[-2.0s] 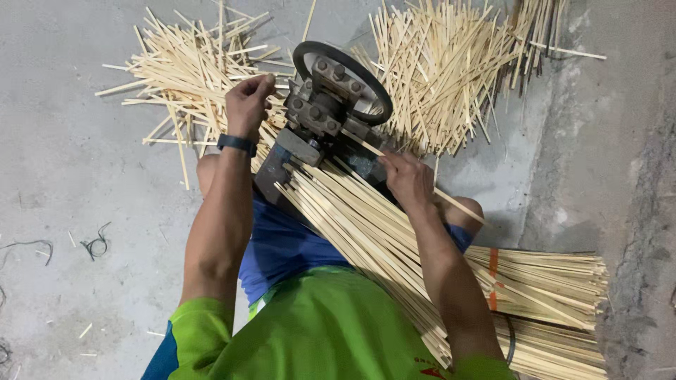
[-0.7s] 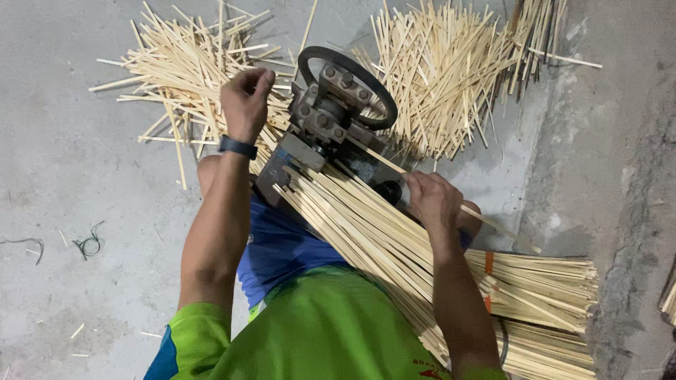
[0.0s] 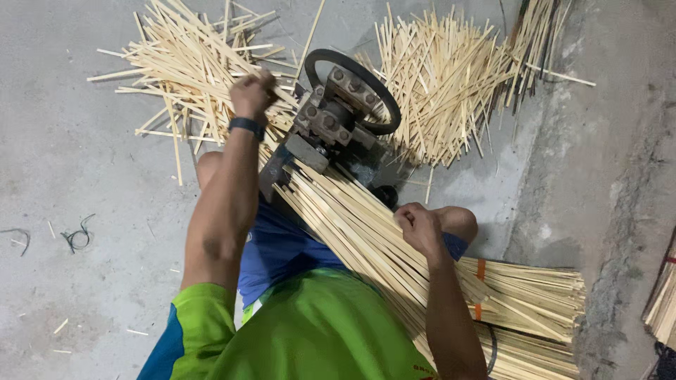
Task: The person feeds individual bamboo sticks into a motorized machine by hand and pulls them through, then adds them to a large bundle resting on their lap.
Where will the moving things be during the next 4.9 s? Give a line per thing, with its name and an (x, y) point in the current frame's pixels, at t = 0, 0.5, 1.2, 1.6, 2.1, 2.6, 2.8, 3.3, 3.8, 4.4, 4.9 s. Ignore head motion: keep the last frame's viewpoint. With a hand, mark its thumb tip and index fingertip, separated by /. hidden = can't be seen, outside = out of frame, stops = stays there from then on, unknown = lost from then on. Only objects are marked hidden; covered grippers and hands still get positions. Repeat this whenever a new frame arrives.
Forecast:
bamboo stick: (238, 65) (209, 55) (249, 36) (257, 35) (268, 33) (250, 44) (263, 46) hidden hidden hidden hidden
bamboo stick: hidden (431, 201) (415, 184) (404, 172) (461, 218) (418, 187) (373, 158) hidden hidden hidden hidden
left hand: (267, 71)/(270, 78) (232, 72)/(233, 69) (275, 56)/(278, 58) (375, 149)/(372, 157) (289, 60)/(285, 67) (280, 77)/(279, 83) (289, 79)/(292, 87) (256, 88)/(262, 91) (229, 93)/(231, 101) (249, 121)/(243, 131) (243, 122)/(245, 128)
right hand: (397, 217)/(399, 213) (418, 200)/(417, 192) (398, 184)/(403, 172) (416, 175)/(430, 162) (429, 194)/(433, 194) (390, 171)/(393, 169) (394, 175)/(396, 174) (399, 216)/(401, 213) (403, 221)/(405, 217) (412, 235)/(417, 227) (414, 234)/(418, 227)

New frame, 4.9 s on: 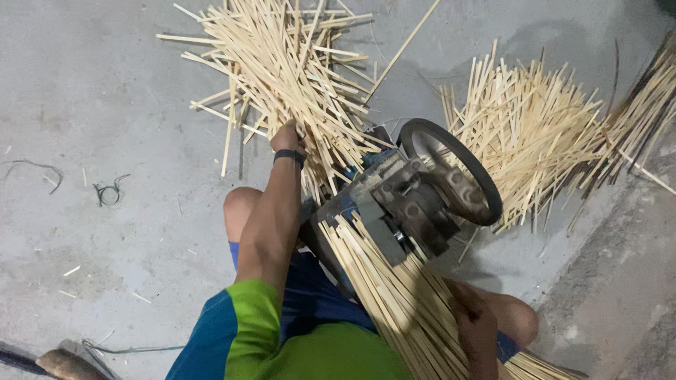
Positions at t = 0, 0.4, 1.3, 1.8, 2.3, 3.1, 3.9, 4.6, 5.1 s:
bamboo stick: hidden hidden hidden (503, 303) (438, 225) (472, 303) (355, 121) (275, 45) hidden
bamboo stick: hidden hidden hidden hidden hidden hidden hidden (486, 283) (355, 109)
left hand: (290, 121)/(290, 128) (292, 123)/(300, 124) (269, 122)/(277, 129) (288, 128)/(287, 139) (366, 124)/(363, 125) (438, 248)/(440, 253) (360, 117)/(353, 121) (289, 78)/(299, 87) (368, 118)/(365, 124)
right hand: (452, 300)/(456, 290) (443, 298)/(444, 291) (468, 311)/(463, 303) (479, 278)/(486, 272) (455, 247)/(455, 240) (473, 272)/(479, 265) (454, 251)/(454, 245) (470, 263)/(470, 255) (460, 246)/(458, 239)

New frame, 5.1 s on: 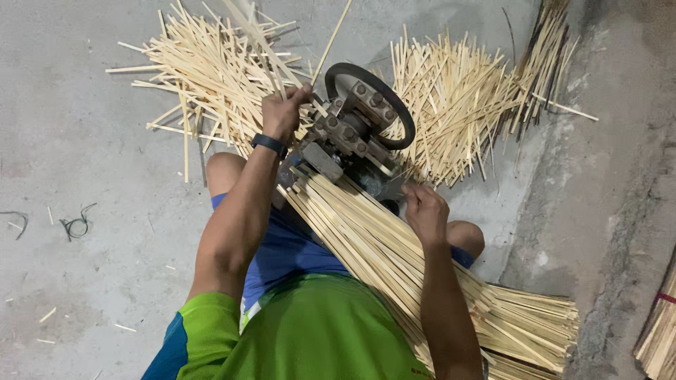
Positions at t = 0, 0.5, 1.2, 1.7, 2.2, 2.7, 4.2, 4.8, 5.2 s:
bunch of bamboo sticks: (264, 58) (255, 59) (240, 60) (272, 61) (219, 47) (256, 61) (269, 59) (227, 42) (241, 63)
bamboo stick: (296, 82) (364, 146) (450, 227) (320, 109) hidden hidden hidden hidden hidden
bamboo stick: hidden hidden hidden hidden (423, 223) (387, 175) (381, 167) hidden hidden
bamboo stick: hidden hidden hidden hidden hidden hidden hidden (413, 214) (417, 197)
left hand: (307, 87)/(307, 97) (379, 143)/(379, 145) (281, 87)/(278, 101) (306, 84)/(309, 98) (242, 46)/(261, 58) (302, 94)/(301, 103) (308, 87)/(307, 100) (226, 32)/(246, 48) (284, 79)/(278, 95)
right hand: (407, 189)/(405, 184) (430, 193)/(441, 178) (440, 215)/(442, 214) (415, 202)/(416, 199) (422, 224)/(420, 221) (404, 192)/(407, 186) (406, 188)/(404, 184) (420, 224)/(419, 220) (405, 194)/(406, 184)

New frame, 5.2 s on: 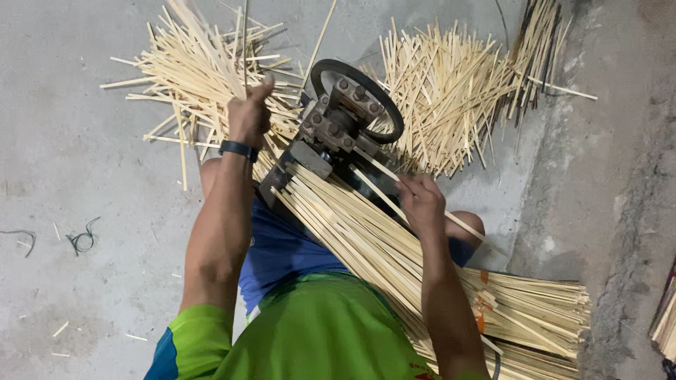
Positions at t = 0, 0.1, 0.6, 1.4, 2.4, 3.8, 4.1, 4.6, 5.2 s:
bunch of bamboo sticks: (224, 65) (234, 65) (220, 30) (292, 51) (251, 54) (285, 25) (396, 84) (220, 77) (218, 83)
bamboo stick: (412, 188) (396, 179) (276, 69) (432, 205) (284, 86) hidden hidden hidden hidden
bamboo stick: (399, 213) (399, 213) (399, 213) (399, 213) (403, 217) (325, 110) (387, 115) (417, 200) hidden
left hand: (269, 79)/(265, 96) (281, 87)/(278, 97) (250, 28)/(259, 35) (300, 94)/(321, 103) (278, 69)/(290, 79) (317, 52)/(330, 57) (386, 136)/(391, 137) (261, 94)/(277, 106) (258, 103)/(270, 114)
right hand: (400, 186)/(400, 175) (396, 183)/(397, 172) (400, 193)/(402, 182) (446, 209)/(442, 210) (396, 214)/(403, 211) (393, 180)/(398, 161) (427, 187)/(423, 179) (435, 207)/(435, 203) (406, 216)/(405, 213)

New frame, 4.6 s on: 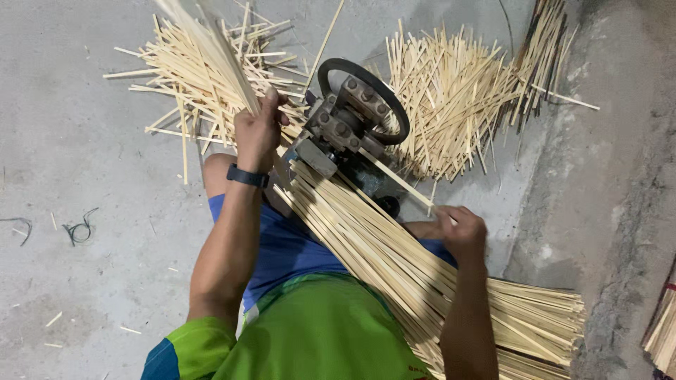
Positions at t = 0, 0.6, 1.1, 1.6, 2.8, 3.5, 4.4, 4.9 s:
bunch of bamboo sticks: (230, 69) (227, 75) (245, 61) (218, 47) (232, 25) (341, 35) (226, 43) (212, 60)
bamboo stick: hidden (410, 221) (401, 179) (265, 67) hidden hidden hidden hidden
bamboo stick: hidden hidden hidden (419, 224) (281, 66) (440, 210) hidden hidden
left hand: (270, 88)/(285, 101) (267, 97)/(277, 109) (288, 84)/(289, 92) (254, 51)/(265, 61) (261, 35)/(266, 38) (311, 82)/(318, 73) (251, 41)/(265, 49) (242, 65)/(258, 85)
right hand: (438, 209)/(439, 205) (409, 217)/(408, 214) (400, 176)/(399, 174) (407, 221)/(409, 216) (404, 193)/(407, 185) (431, 203)/(432, 200) (395, 229)/(397, 227) (422, 211)/(423, 206)

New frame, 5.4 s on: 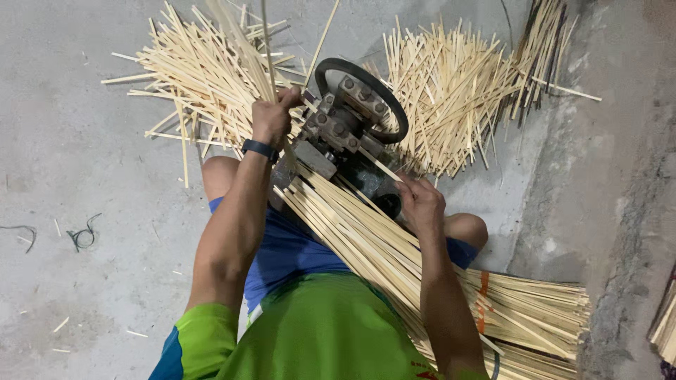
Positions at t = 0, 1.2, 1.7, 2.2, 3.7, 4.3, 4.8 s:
bunch of bamboo sticks: (254, 69) (212, 60) (240, 62) (205, 54) (224, 49) (429, 192) (251, 51)
bamboo stick: hidden (438, 211) (280, 73) (246, 64) hidden hidden hidden
bamboo stick: hidden hidden hidden (418, 232) (278, 74) (469, 217) (443, 205)
left hand: (294, 87)/(296, 96) (238, 54)/(250, 82) (288, 80)/(290, 89) (235, 51)/(252, 52) (261, 50)/(267, 60) (387, 165)/(397, 156) (292, 73)/(288, 74)
right hand: (398, 183)/(401, 172) (408, 190)/(409, 181) (394, 217)/(397, 212) (406, 228)/(405, 222) (401, 202)/(404, 193) (431, 196)/(432, 188) (421, 194)/(423, 189)

